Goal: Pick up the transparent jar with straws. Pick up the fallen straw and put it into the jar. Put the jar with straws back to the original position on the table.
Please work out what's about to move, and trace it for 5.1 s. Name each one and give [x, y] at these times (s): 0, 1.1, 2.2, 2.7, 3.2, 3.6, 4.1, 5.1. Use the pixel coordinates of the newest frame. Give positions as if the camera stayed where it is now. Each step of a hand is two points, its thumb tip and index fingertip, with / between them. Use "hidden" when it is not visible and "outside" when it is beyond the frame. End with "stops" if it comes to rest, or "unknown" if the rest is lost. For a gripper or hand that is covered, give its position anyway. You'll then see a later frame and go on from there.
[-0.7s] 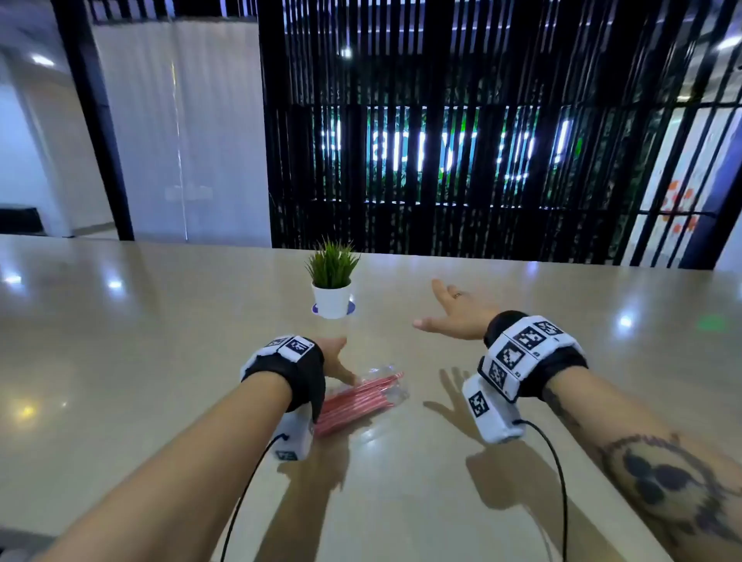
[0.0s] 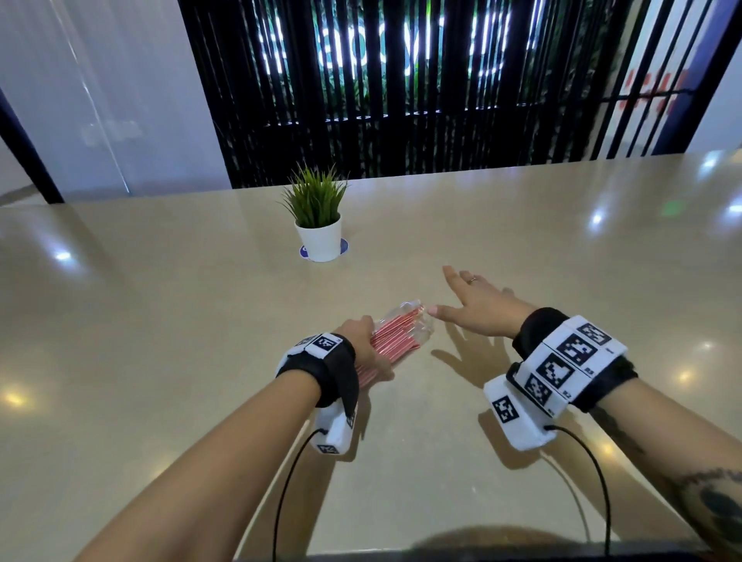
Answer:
transparent jar with red straws: [387, 343] [327, 295] [316, 295] [309, 284] [329, 292] [333, 284] [332, 273] [357, 260]
red striped straw: hidden [368, 360] [396, 257] [372, 161] [348, 221] [335, 250] hidden hidden
left hand: [395, 378]/[375, 342] [347, 311]/[327, 283] [340, 313]/[314, 284] [339, 306]/[309, 282] [354, 315]/[332, 285] [358, 309]/[334, 277] [359, 298]/[337, 267] [363, 264]/[363, 244]
right hand: [427, 307]/[447, 264] [392, 342]/[386, 346] [399, 258]/[390, 247] [366, 185]/[361, 167] [353, 203]/[339, 232] [354, 193]/[364, 230] [370, 190]/[367, 176] [367, 274]/[365, 251]

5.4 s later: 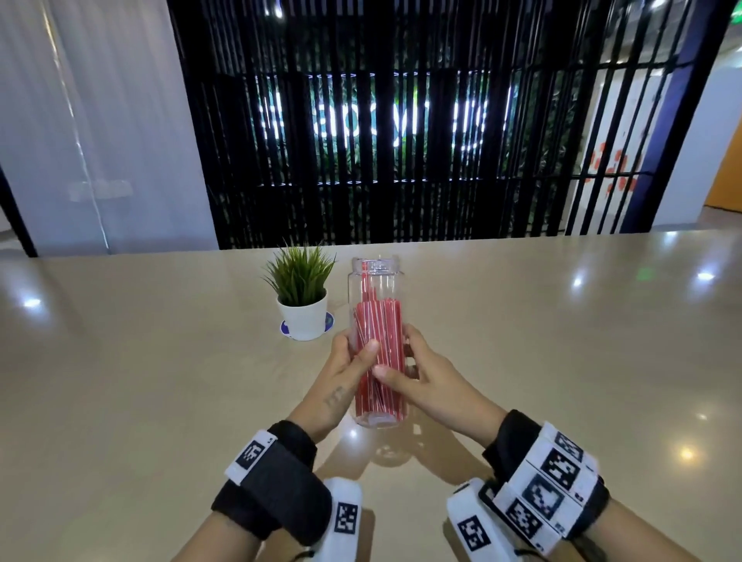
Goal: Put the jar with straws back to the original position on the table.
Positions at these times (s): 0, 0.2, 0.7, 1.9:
transparent jar with red straws: [378, 342] [394, 315] [377, 261] [354, 295]
left hand: [378, 335]/[377, 320] [389, 317]/[388, 312] [385, 271]/[371, 265] [357, 306]/[347, 293]
right hand: [371, 364]/[377, 320] [398, 338]/[395, 294] [375, 286]/[382, 253] [357, 315]/[365, 295]

